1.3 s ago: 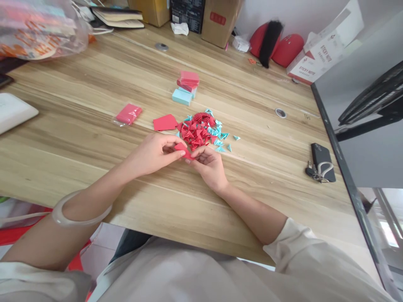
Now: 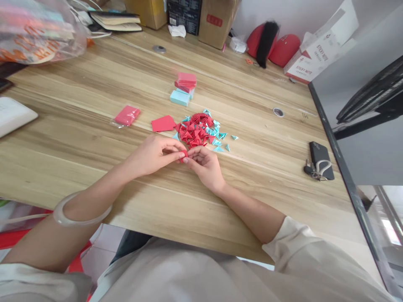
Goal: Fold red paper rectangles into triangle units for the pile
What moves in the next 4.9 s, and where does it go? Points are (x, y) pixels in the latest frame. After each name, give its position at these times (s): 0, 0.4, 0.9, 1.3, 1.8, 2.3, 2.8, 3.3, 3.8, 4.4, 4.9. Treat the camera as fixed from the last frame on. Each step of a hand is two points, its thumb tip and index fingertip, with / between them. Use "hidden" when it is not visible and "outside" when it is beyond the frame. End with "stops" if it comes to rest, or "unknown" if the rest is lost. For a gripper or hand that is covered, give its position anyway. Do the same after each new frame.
left hand: (185, 155)/(186, 155) (186, 155)/(185, 155) (184, 154)/(186, 154) (183, 156)/(186, 155) (180, 162)/(174, 169) (179, 164)/(172, 169) (180, 159)/(172, 167) (183, 157)/(178, 164) (185, 152)/(180, 159) (186, 156)/(177, 162) (189, 158)/(173, 165)
right hand: (180, 160)/(186, 157) (179, 164)/(185, 160) (182, 161)/(185, 161) (181, 162)/(184, 163) (180, 166)/(182, 167) (179, 167)/(181, 169) (182, 163)/(184, 165) (181, 162)/(186, 164) (184, 157)/(187, 153) (181, 164)/(188, 155) (180, 165)/(190, 157)

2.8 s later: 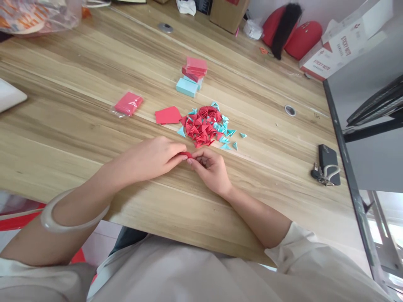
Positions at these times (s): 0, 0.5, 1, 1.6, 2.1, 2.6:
left hand: (186, 156)/(177, 164) (189, 154)/(182, 161) (192, 148)/(185, 155) (192, 153)/(182, 158) (195, 156)/(177, 162) (197, 156)/(180, 162)
right hand: (187, 160)/(189, 162) (187, 159)/(191, 161) (191, 155)/(193, 149) (187, 161)/(194, 152) stops

